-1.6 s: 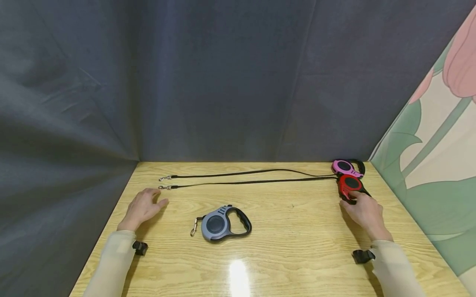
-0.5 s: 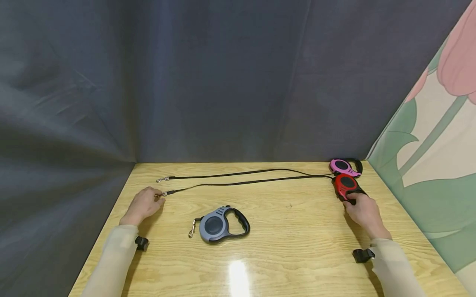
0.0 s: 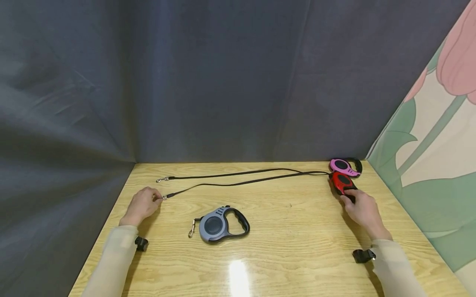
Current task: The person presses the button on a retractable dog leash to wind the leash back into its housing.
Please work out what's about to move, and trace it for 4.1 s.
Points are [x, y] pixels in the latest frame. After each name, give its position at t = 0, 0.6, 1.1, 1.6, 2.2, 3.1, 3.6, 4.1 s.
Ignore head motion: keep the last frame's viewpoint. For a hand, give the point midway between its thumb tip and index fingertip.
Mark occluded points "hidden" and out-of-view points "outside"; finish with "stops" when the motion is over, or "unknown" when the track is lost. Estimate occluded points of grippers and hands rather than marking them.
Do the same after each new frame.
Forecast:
left hand: [167, 201] [167, 202] [167, 203] [164, 206] [160, 206] [160, 199] [158, 196] [154, 195]
right hand: [348, 195] [354, 187] [353, 189] [353, 190] [356, 189] [356, 188] [358, 191] [359, 192]

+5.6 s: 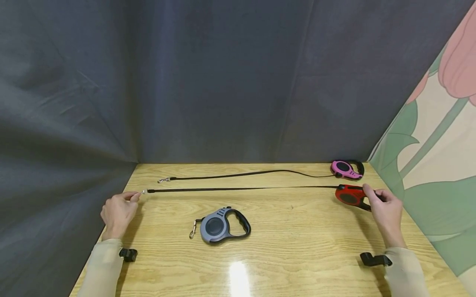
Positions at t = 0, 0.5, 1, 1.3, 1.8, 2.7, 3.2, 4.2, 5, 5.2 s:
red retractable dog leash: [352, 196] [348, 197] [345, 197] [342, 198] [338, 200] [330, 200] [325, 201] [321, 199] [314, 198] [314, 198]
left hand: [143, 193] [145, 193] [147, 194] [147, 194] [147, 195] [152, 195] [153, 195] [160, 194] stops
right hand: [373, 193] [369, 194] [366, 194] [364, 194] [357, 195] [349, 195] [343, 195] [337, 194] [328, 193] [328, 193]

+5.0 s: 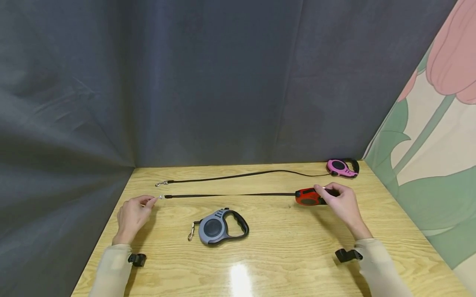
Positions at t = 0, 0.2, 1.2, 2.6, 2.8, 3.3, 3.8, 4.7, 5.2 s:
red retractable dog leash: [310, 196] [310, 197] [302, 198] [292, 201] [291, 202] [288, 202] [283, 203] [274, 205] [270, 205]
left hand: [161, 198] [161, 198] [162, 199] [169, 202] [170, 202] [174, 204] [177, 204] [183, 206] [184, 206]
right hand: [324, 191] [324, 191] [316, 192] [303, 194] [302, 195] [300, 196] [295, 197] [285, 198] [282, 199]

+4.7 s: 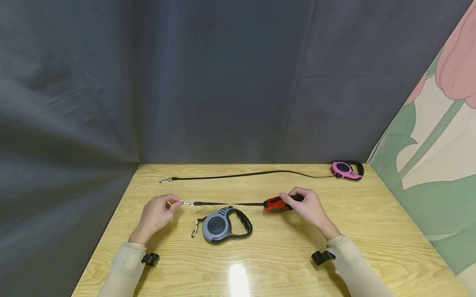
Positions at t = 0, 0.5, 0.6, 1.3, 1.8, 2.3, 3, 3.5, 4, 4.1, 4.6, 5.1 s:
red retractable dog leash: [277, 205] [274, 205] [273, 204] [268, 204] [263, 204] [257, 205] [251, 204] [245, 204] [242, 204] [242, 204] [241, 205] [247, 205]
left hand: [187, 204] [188, 203] [189, 203] [193, 202] [197, 202] [200, 202] [205, 203] [206, 203] [209, 205] [209, 205] [212, 207] [220, 210]
right hand: [289, 199] [286, 199] [285, 199] [279, 199] [274, 199] [268, 200] [262, 200] [256, 200] [254, 200] [253, 200] [253, 201] [259, 197]

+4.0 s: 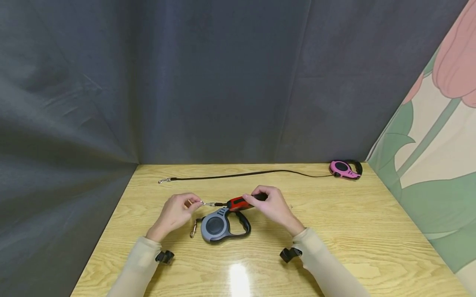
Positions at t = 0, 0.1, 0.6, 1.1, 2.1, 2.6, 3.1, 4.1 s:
red retractable dog leash: [241, 204] [241, 204] [240, 205] [245, 205] [255, 210] [255, 212] [259, 209] [285, 223]
left hand: [208, 205] [208, 205] [210, 207] [218, 210] [248, 214] [255, 212] [259, 214] [285, 229]
right hand: [252, 200] [252, 200] [251, 201] [258, 197] [269, 196] [271, 198] [270, 198] [293, 220]

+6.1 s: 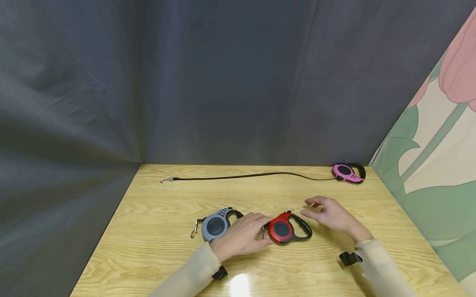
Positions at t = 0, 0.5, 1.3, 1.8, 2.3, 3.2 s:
left hand: [278, 230] [257, 223] [213, 210] [202, 207] [198, 208] [184, 196]
right hand: [308, 207] [321, 200] [333, 189] [343, 182] [351, 180] [357, 181]

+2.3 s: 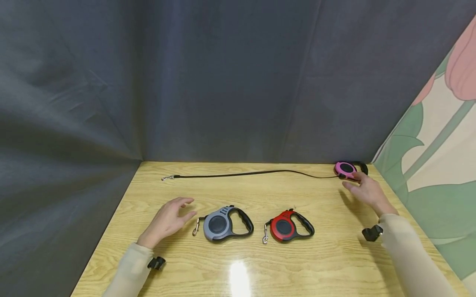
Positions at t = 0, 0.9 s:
left hand: [200, 206] [185, 195]

